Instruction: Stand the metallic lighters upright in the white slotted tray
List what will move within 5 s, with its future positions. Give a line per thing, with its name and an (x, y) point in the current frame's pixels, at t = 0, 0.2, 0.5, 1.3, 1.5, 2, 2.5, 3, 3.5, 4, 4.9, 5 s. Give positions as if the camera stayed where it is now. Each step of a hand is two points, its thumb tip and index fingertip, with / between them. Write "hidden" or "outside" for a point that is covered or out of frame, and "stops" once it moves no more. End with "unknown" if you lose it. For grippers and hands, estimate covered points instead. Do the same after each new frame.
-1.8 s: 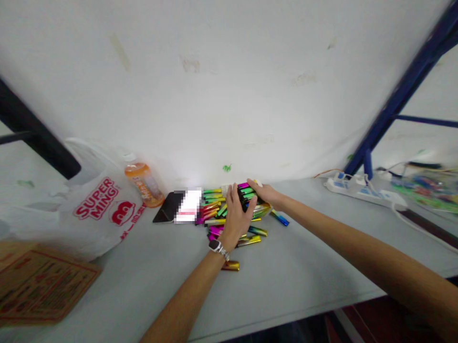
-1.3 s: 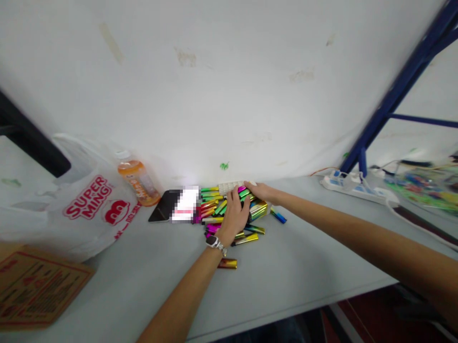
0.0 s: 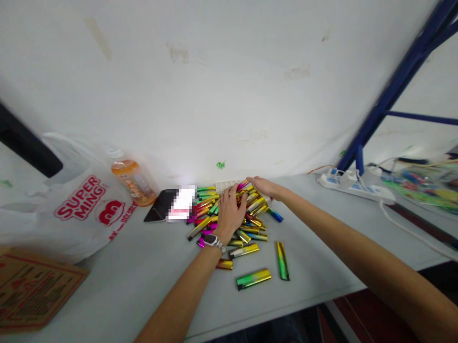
bunch of metallic lighters: (248, 201) (248, 201) (249, 201) (252, 207) (253, 211) (247, 222) stops
white slotted tray: hidden hidden hidden (276, 193) (277, 192) (273, 180) (271, 172) (255, 178) (248, 184) (240, 185) stops
left hand: (245, 195)/(240, 184) (245, 195)/(240, 184) (246, 196)/(241, 185) (254, 197)/(251, 186) (255, 197)/(252, 187) (255, 190)/(254, 186) (265, 191)/(260, 194) (253, 190)/(252, 194) (233, 193)/(232, 200) (224, 196)/(225, 201) (189, 207)/(192, 211) (189, 206)/(192, 210)
right hand: (245, 177)/(248, 184) (246, 177)/(247, 182) (246, 176)/(250, 179) (252, 179)/(258, 180) (254, 179)/(260, 181) (268, 165)/(270, 164) (276, 170)/(279, 157) (264, 181)/(260, 168) (259, 182)/(264, 176) (251, 181)/(254, 177) (201, 200)/(203, 189) (202, 199)/(203, 189)

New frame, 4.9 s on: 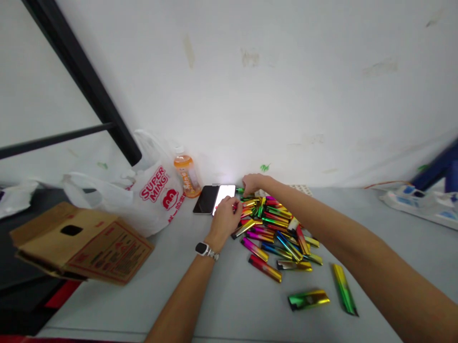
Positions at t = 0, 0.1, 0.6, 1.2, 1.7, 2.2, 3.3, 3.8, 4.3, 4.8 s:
white slotted tray: (295, 189) (295, 189) (295, 189) (295, 189) (286, 189) (266, 189) (253, 190) (264, 189) stops
pink and gold lighter: hidden hidden hidden hidden hidden hidden (261, 193) (289, 183) (308, 199) (301, 197)
small bunch of green lighters: (241, 191) (242, 188) (257, 180) (277, 199) hidden hidden hidden hidden hidden hidden
left hand: (239, 204)/(241, 208) (239, 203)/(240, 207) (247, 195)/(249, 194) (255, 195)/(255, 193) (279, 205)/(284, 205) (270, 209)/(276, 208) (255, 203)/(257, 204) (266, 203)/(268, 205) (279, 210)/(279, 214) (285, 214)/(286, 218)
right hand: (245, 198)/(245, 188) (246, 198)/(245, 188) (261, 191)/(258, 184) (285, 205)/(282, 197) (304, 190)/(305, 188) (282, 189)/(286, 188) (265, 198)/(265, 193) (290, 178)/(287, 182) (297, 192)/(298, 208) (293, 194)/(294, 205)

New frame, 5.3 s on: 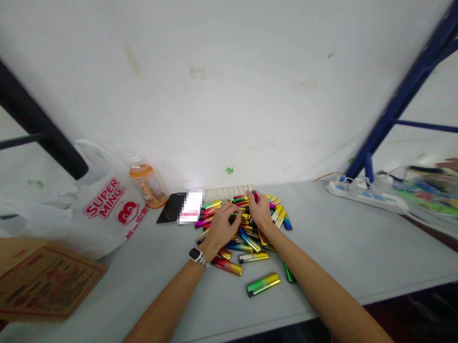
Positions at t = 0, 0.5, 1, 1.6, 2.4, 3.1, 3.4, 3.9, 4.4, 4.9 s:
pink and gold lighter: (255, 196) (256, 196) (238, 199) (217, 185) stops
green and gold lighter: hidden hidden hidden hidden hidden (229, 206) (227, 202) (211, 197) (219, 208) (219, 209)
left hand: (241, 212)/(243, 216) (238, 209)/(240, 213) (239, 203)/(240, 198) (217, 184)/(218, 181) (217, 180)/(220, 180) (214, 186)/(217, 178) (215, 190)/(218, 189) (216, 194)/(220, 198) (225, 205)/(222, 218) (225, 204)/(223, 217)
right hand: (248, 192)/(251, 203) (250, 193)/(251, 203) (242, 195)/(246, 206) (240, 198)/(238, 197) (243, 203)/(242, 203) (233, 211)/(233, 209) (228, 208)/(230, 206) (225, 200)/(222, 196) (233, 206)/(230, 205) (233, 209)/(230, 209)

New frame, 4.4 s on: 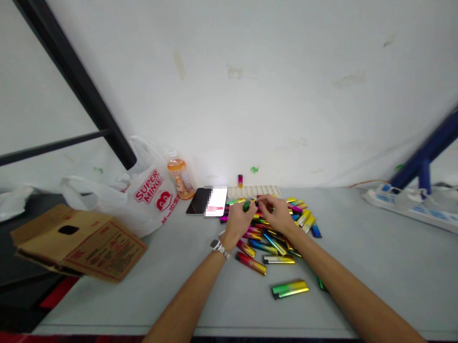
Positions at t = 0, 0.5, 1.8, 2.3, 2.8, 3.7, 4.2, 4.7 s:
green and gold lighter: (247, 205) (246, 206) (248, 200) (245, 196) (236, 184) stops
left hand: (253, 202)/(249, 215) (253, 201)/(250, 214) (253, 199)/(254, 203) (245, 191)/(253, 193) (241, 177)/(240, 174) (239, 177)/(239, 175) (238, 177)/(238, 174) (235, 179)/(239, 176)
right hand: (260, 205)/(257, 203) (260, 207)/(256, 207) (258, 208)/(255, 210) stops

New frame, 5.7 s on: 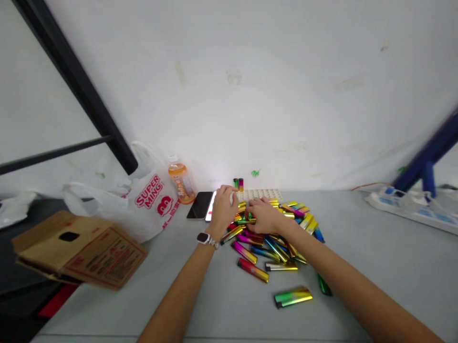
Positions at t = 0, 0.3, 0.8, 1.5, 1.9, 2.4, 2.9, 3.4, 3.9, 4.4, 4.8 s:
green and gold lighter: (247, 221) (244, 211) (245, 205) (252, 213) (251, 214) (250, 215) (250, 215) (252, 218) (259, 190) (256, 191) (255, 187)
left hand: (234, 194)/(239, 192) (236, 198)/(236, 197) (250, 203)/(253, 207) (258, 209)/(257, 222) (258, 208)/(255, 222) (257, 209)/(253, 222) (257, 209)/(254, 222) (247, 205)/(252, 223) (247, 205)/(253, 218) (255, 209)/(255, 224) (256, 210)/(254, 226)
right hand: (249, 226)/(247, 219) (249, 216)/(250, 215) (257, 212)/(260, 220) (263, 206)/(264, 223) (263, 207)/(264, 224) (262, 208)/(263, 224) (259, 211)/(263, 223) (252, 219)/(250, 213) (263, 186)/(264, 184) (254, 187)/(257, 187) (258, 186)/(256, 186)

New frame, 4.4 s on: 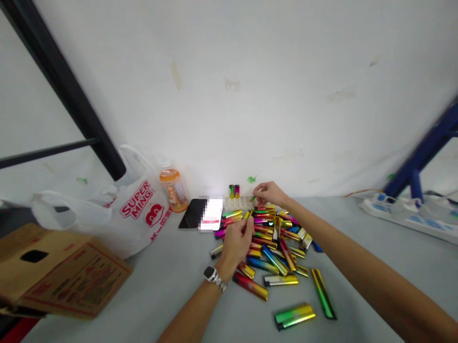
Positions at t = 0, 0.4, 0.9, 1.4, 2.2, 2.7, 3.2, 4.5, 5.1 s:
green and gold lighter: hidden hidden (247, 228) (253, 235) (252, 218) (254, 221) (250, 217) stops
left hand: (253, 219)/(253, 235) (254, 219)/(252, 236) (252, 224)/(251, 230) (256, 237)/(261, 234) (254, 224)/(255, 221) (261, 220)/(257, 220) (252, 212)/(251, 216) (245, 209)/(252, 229) (248, 216)/(250, 230)
right hand: (252, 194)/(255, 195) (256, 193)/(253, 193) (252, 192)/(247, 192) (255, 196)/(247, 188) (267, 216)/(262, 214) (267, 220)/(260, 210) (261, 229)/(257, 231) (260, 226)/(254, 227) (261, 226)/(254, 228)

